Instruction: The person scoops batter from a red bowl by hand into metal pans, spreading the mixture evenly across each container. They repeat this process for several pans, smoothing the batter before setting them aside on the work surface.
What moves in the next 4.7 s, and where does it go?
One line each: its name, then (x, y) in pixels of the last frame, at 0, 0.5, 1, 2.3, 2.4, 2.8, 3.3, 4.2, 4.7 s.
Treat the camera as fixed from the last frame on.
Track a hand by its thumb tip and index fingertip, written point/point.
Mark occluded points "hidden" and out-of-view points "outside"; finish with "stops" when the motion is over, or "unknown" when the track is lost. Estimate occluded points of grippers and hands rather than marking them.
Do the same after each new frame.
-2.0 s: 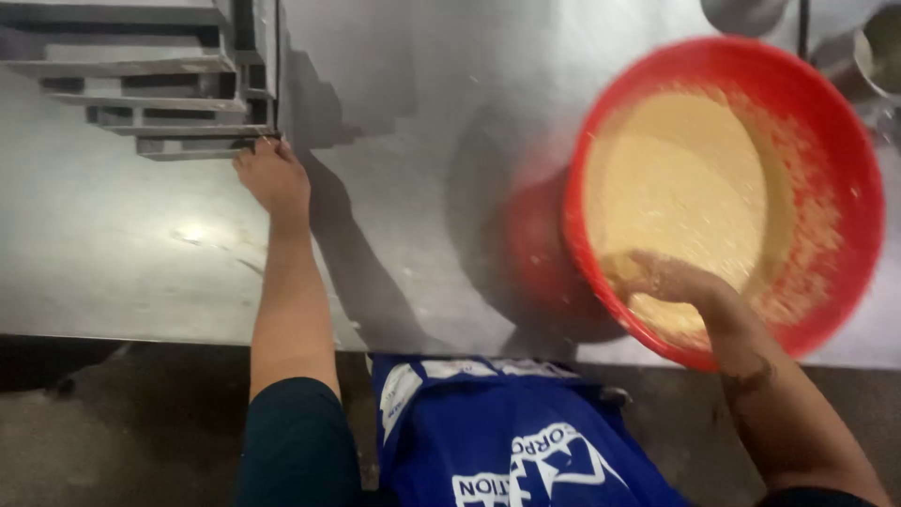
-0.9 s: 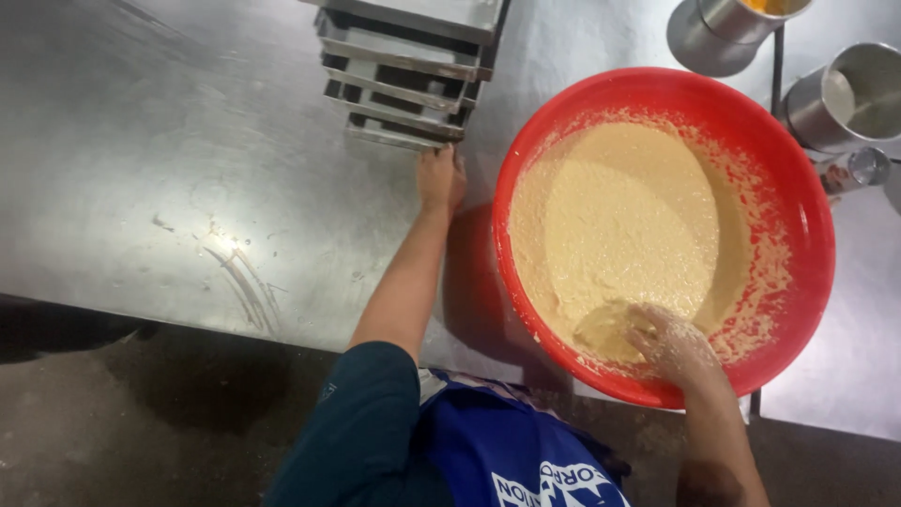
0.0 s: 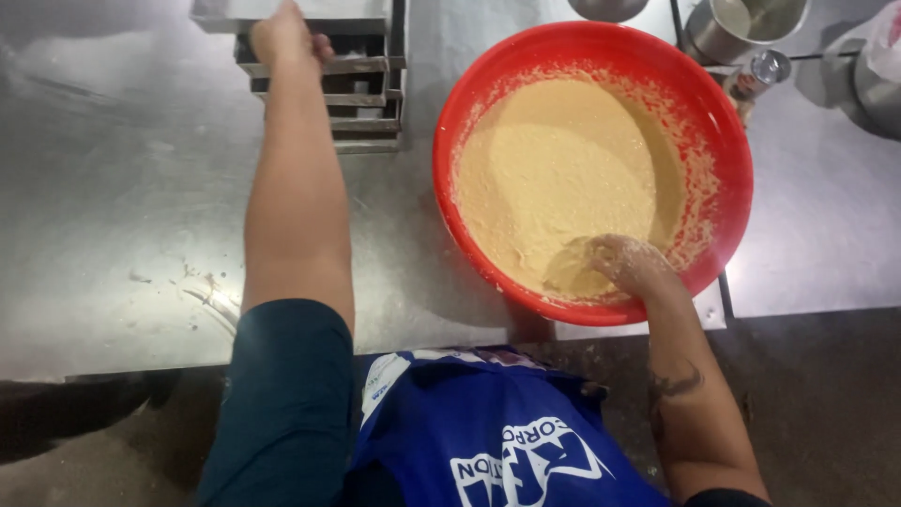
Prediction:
square metal pan: (293, 8) (262, 161) (413, 264) (442, 235) (446, 239) (435, 231) (439, 229) (438, 233) (443, 225)
left hand: outside/(297, 22) (195, 216)/(201, 192) (362, 289)/(352, 277) (400, 260)/(384, 246) (407, 270)/(392, 254) (400, 268)/(381, 252) (399, 266)/(386, 243) stops
right hand: (593, 261)/(598, 247) (635, 233)/(638, 222) (562, 100)/(547, 108) (547, 96)/(532, 113) (548, 84)/(536, 105) (544, 161)/(514, 159) (552, 87)/(528, 108) (541, 81)/(527, 106) (526, 147)/(492, 157)

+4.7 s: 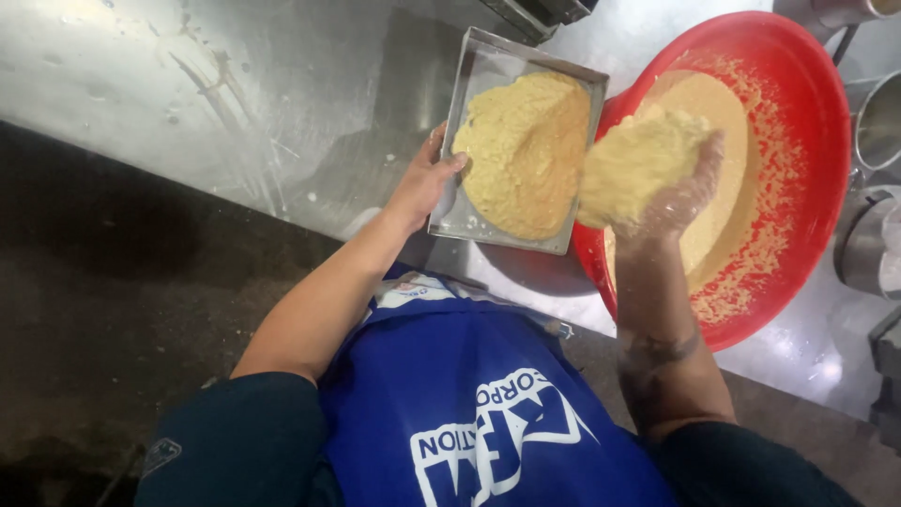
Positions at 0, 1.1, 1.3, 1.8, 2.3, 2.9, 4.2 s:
square metal pan: (520, 142) (527, 130) (523, 131) (498, 145) (497, 163) (582, 173) (582, 173)
left hand: (461, 160)/(452, 124) (459, 157)/(450, 127) (461, 155)/(449, 124) (450, 159)/(443, 126) (450, 153)/(433, 126) (414, 170)/(399, 143) (277, 252)/(271, 230)
right hand: (714, 134)/(666, 117) (715, 65)/(678, 62) (666, 98)/(655, 84) (675, 100)/(639, 120) (660, 176)/(636, 166) (618, 126)/(621, 145) (528, 146)/(537, 115)

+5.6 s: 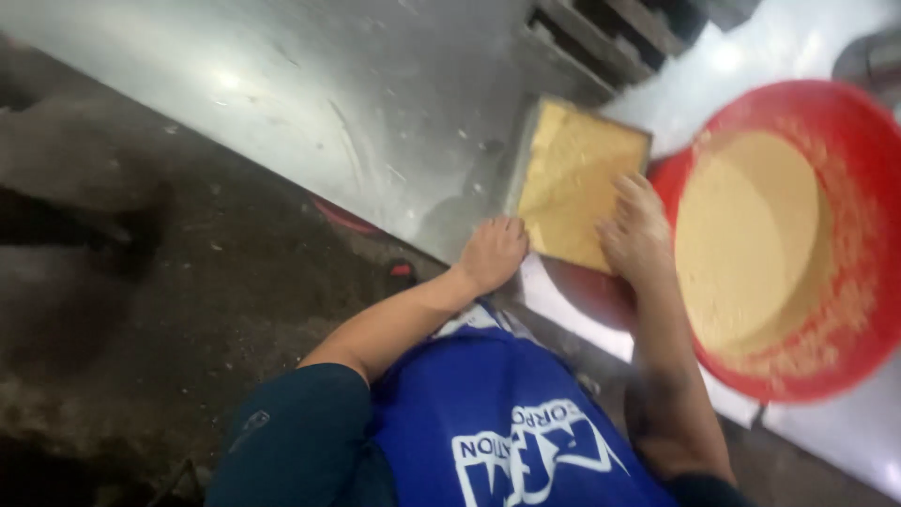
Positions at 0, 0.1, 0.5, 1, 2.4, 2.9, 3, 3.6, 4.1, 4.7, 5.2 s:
square metal pan: (580, 186) (567, 177) (435, 119) outside outside outside outside hidden hidden hidden hidden
square metal pan: hidden outside outside outside outside (464, 195) (480, 196) (521, 192) (536, 193) stops
left hand: (525, 245)/(520, 238) (508, 240)/(507, 232) (380, 187)/(375, 181) (278, 21)/(265, 16) outside (427, 197)/(422, 165) (444, 199)/(441, 173) (490, 183)/(483, 169) (492, 181)/(489, 168) (496, 179)/(493, 167) (492, 177)/(493, 162)
right hand: (607, 223)/(621, 182) (636, 211)/(655, 175) (668, 242)/(672, 228) (665, 254)/(676, 244) (615, 209)/(653, 190) (689, 147)/(672, 142) (668, 152)/(650, 147) (681, 195)/(656, 182) (732, 140)/(706, 143) (727, 146)/(674, 145) (679, 167)/(669, 154)

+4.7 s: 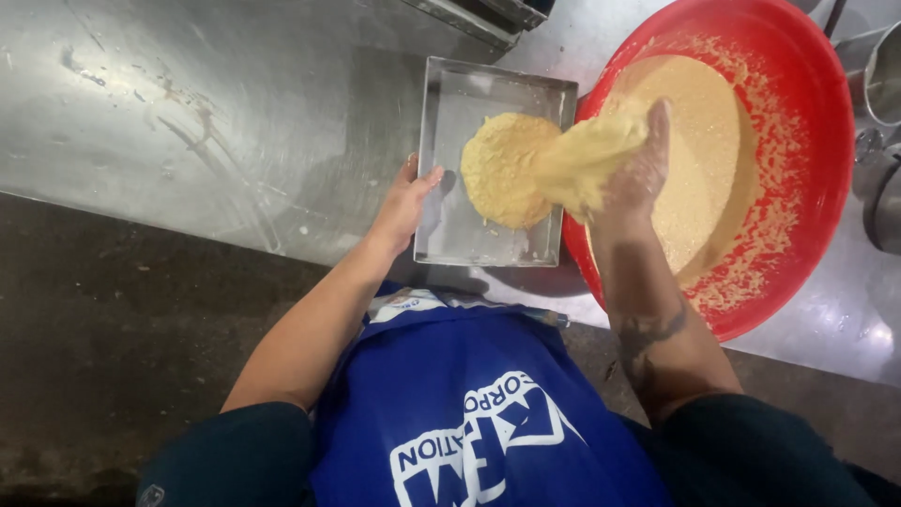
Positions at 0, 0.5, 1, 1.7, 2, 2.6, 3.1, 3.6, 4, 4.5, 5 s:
square metal pan: (496, 163) (493, 162) (486, 158) (489, 159) (487, 155) (487, 157) (481, 155) (481, 169) (475, 164) (497, 158) (497, 158)
left hand: (438, 171)/(434, 154) (433, 171)/(433, 150) (432, 168)/(432, 147) (437, 170)/(436, 150) (431, 168)/(431, 147) (435, 169)/(435, 149) (431, 169)/(434, 151) (431, 175)/(433, 156) (436, 165)/(420, 152) (382, 182)/(366, 154) (271, 311)/(272, 302)
right hand: (673, 106)/(619, 105) (633, 119)/(621, 103) (653, 111)/(634, 117) (662, 137)/(616, 134) (699, 67)/(668, 82) (663, 136)/(614, 120) (611, 110)/(589, 98) (662, 124)/(620, 145) (605, 248)/(584, 230) (586, 100)/(594, 113) (530, 146)/(549, 113)

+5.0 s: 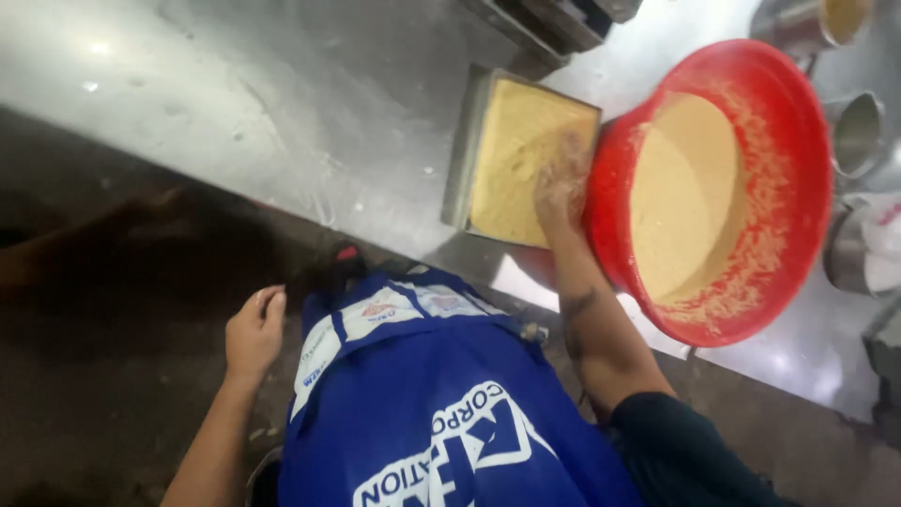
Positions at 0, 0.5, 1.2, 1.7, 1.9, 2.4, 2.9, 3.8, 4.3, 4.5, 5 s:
square metal pan: (528, 159) (528, 159) (528, 159) (528, 159) (528, 159) (491, 165) (442, 122) outside outside outside outside
left hand: (279, 295)/(279, 287) (244, 348)/(234, 350) (251, 343)/(247, 343) (270, 330)/(264, 326) (344, 290)/(338, 284) (360, 202)/(356, 200) outside outside outside outside outside
right hand: (546, 159)/(568, 130) (508, 120)/(524, 84) (522, 166)/(517, 147) (540, 227)/(540, 213) (540, 218)/(540, 207) (528, 245)/(537, 218) (505, 210)/(509, 194) (440, 110)/(442, 103) outside outside (734, 194)/(717, 175)

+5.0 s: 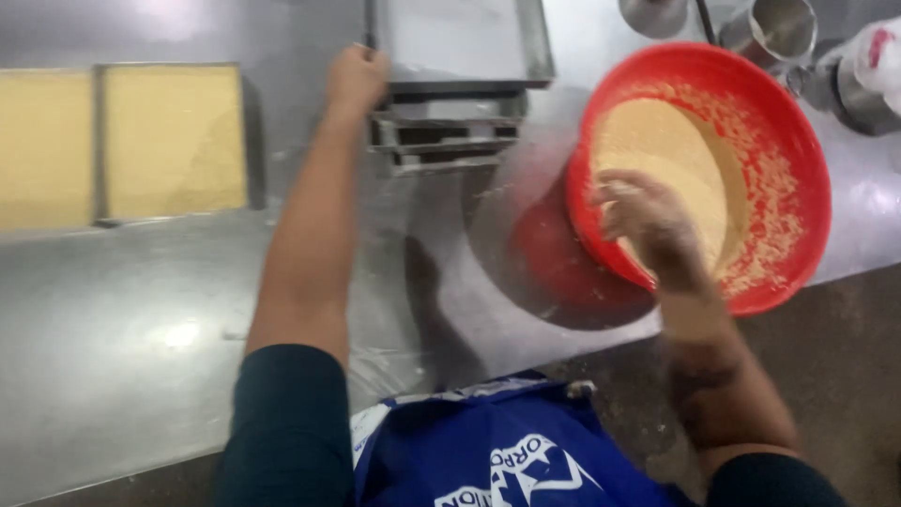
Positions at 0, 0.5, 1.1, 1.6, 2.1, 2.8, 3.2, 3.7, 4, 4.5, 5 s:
square metal pan: (458, 31) (375, 190) (489, 296) (483, 310) (481, 292) stops
left hand: (383, 57)/(373, 64) (279, 313)/(283, 302) (412, 336)/(376, 331) (412, 333)/(401, 318) (453, 320)/(435, 301) (455, 308)/(439, 286) (455, 303)/(439, 281) (454, 303)/(441, 281) stops
right hand: (618, 187)/(599, 178) (628, 146)/(609, 150) (593, 171)/(579, 178) (591, 159)/(568, 166) (599, 196)/(563, 202) (580, 186)/(563, 188) (593, 173)/(560, 191) (572, 190)/(547, 203) (594, 181)/(565, 199) (571, 174)/(556, 175) (600, 150)/(577, 192)

